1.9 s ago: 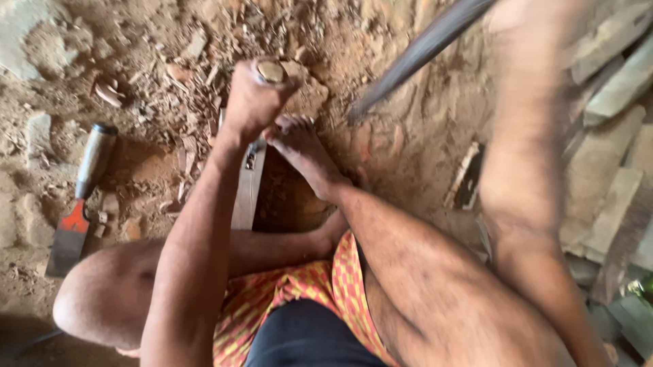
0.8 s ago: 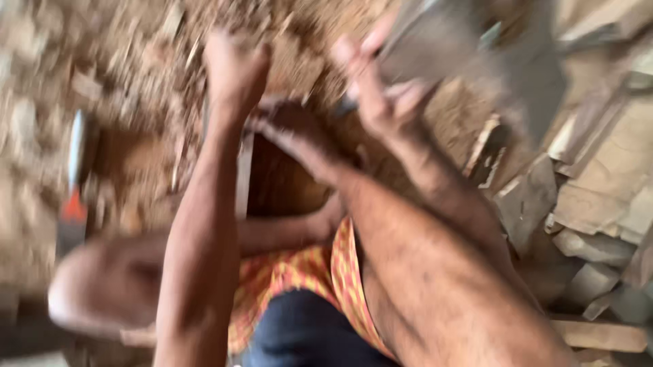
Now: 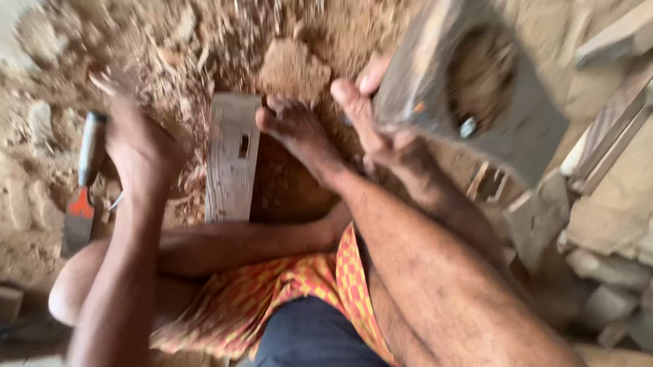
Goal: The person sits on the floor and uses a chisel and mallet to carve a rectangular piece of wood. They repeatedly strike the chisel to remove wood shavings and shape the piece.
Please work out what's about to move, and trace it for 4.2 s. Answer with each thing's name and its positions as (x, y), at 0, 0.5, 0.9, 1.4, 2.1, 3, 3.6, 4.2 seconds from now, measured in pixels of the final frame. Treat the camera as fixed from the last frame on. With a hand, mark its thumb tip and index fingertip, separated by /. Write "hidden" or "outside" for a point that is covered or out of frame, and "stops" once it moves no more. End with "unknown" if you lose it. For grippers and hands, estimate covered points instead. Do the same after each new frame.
narrow chisel with wooden handle: (138, 158) (132, 179) (135, 195) (210, 92) (275, 80) (286, 90) stops
iron adze with dark wooden handle: (449, 92) (424, 128) (428, 160) (460, 147) (523, 140) (641, 58) outside (563, 89)
left hand: (163, 113)/(146, 94) (190, 120)/(106, 83) (156, 115)/(152, 112) (273, 88)/(246, 87) (320, 82)/(286, 80) (315, 92)/(302, 92) (311, 98)/(303, 95) (293, 94)/(298, 95)
right hand: (264, 132)/(264, 108) (265, 117)/(273, 101) (261, 115)/(270, 100) (256, 113)/(268, 117) (273, 121)/(284, 92) (260, 134)/(263, 111) (292, 136)/(290, 120) (439, 74)/(436, 58)

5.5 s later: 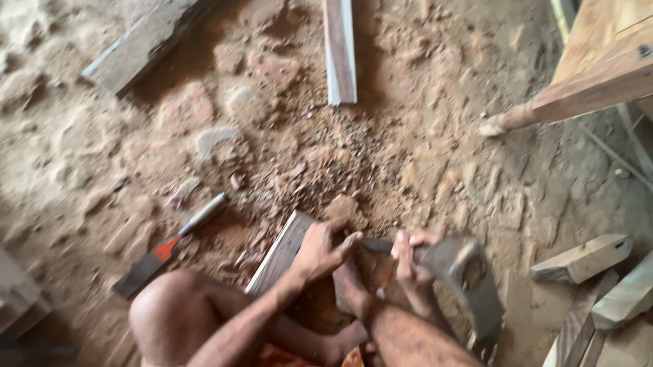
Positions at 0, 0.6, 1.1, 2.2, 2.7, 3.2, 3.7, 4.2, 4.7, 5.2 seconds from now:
narrow chisel with wooden handle: (335, 236) (324, 258) (329, 242) (340, 218) (357, 213) (352, 202) (356, 217) (355, 230) (364, 226) (345, 225)
iron adze with dark wooden handle: (449, 267) (452, 275) (447, 273) (484, 317) (509, 313) (505, 310) (576, 255) (579, 279) (409, 233) (391, 226)
left hand: (359, 237)/(352, 236) (348, 250)/(336, 257) (357, 217)/(347, 222) (371, 230)/(353, 222) (382, 221)/(365, 215) (379, 206)/(363, 206) (371, 228)/(366, 224) (369, 244)/(365, 236) (365, 237)/(370, 232) (355, 234)/(364, 216)
right hand: (403, 241)/(418, 240) (400, 243)/(415, 243) (394, 237)/(409, 238) (327, 233)/(324, 243) (327, 240)/(325, 249) (327, 243)/(324, 248) (318, 242)/(317, 245) (319, 249)/(318, 249) (314, 252)/(312, 249) (377, 248)/(385, 243)

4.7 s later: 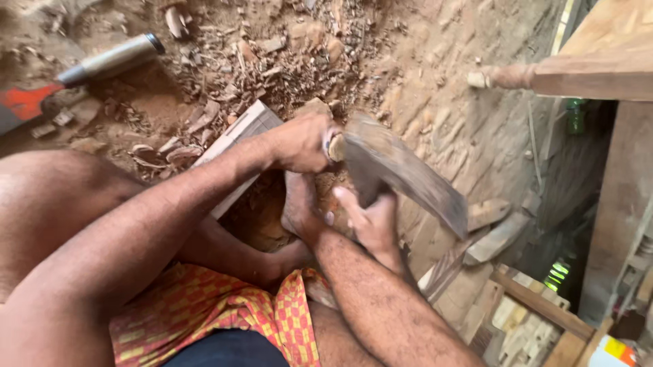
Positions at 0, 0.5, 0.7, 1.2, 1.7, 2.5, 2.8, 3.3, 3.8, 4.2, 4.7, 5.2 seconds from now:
narrow chisel with wooden handle: (334, 148) (308, 138) (307, 130) (325, 124) (318, 116) (324, 80) (307, 77) (154, 112) (172, 113) (315, 130) (334, 139) (334, 139)
iron adze with dark wooden handle: (388, 171) (355, 153) (350, 155) (411, 202) (413, 204) (420, 199) (405, 193) (402, 195) (403, 215) (425, 235) (446, 246) (448, 248)
left hand: (332, 160)/(337, 156) (318, 152)/(333, 134) (323, 152)/(341, 131) (342, 131)/(349, 112) (329, 120)/(333, 114) (345, 83)/(329, 60) (335, 81)/(331, 83) (218, 130)/(256, 90) (237, 126)/(239, 101) (339, 154)/(323, 138) (358, 156)/(339, 146) (357, 154)/(341, 147)
right hand: (269, 163)/(266, 159) (333, 173)/(342, 169) (325, 174)/(333, 162) (365, 180)/(383, 180) (367, 176)/(383, 179) (372, 174)/(387, 174) (361, 167)/(372, 170) (357, 167)/(367, 171) (358, 182)/(373, 181) (380, 203)/(400, 204) (397, 212)/(417, 215) (395, 212)/(416, 214)

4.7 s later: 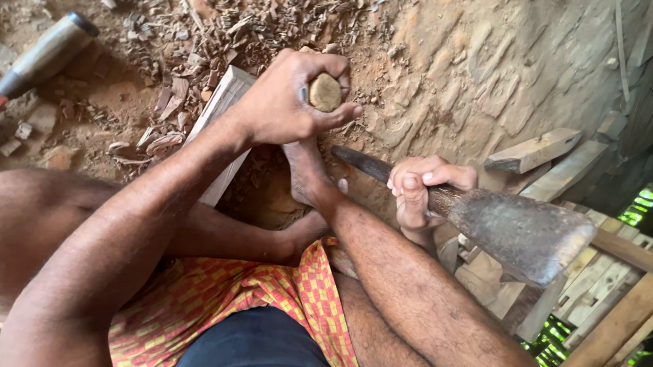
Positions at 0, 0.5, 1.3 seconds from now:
iron adze with dark wooden handle: (474, 212) (477, 214) (579, 207)
left hand: (355, 111)/(331, 102) (356, 108)/(336, 102) (345, 101)/(335, 99)
right hand: (410, 175)/(437, 175) (407, 176)/(435, 175) (516, 177)/(508, 171)

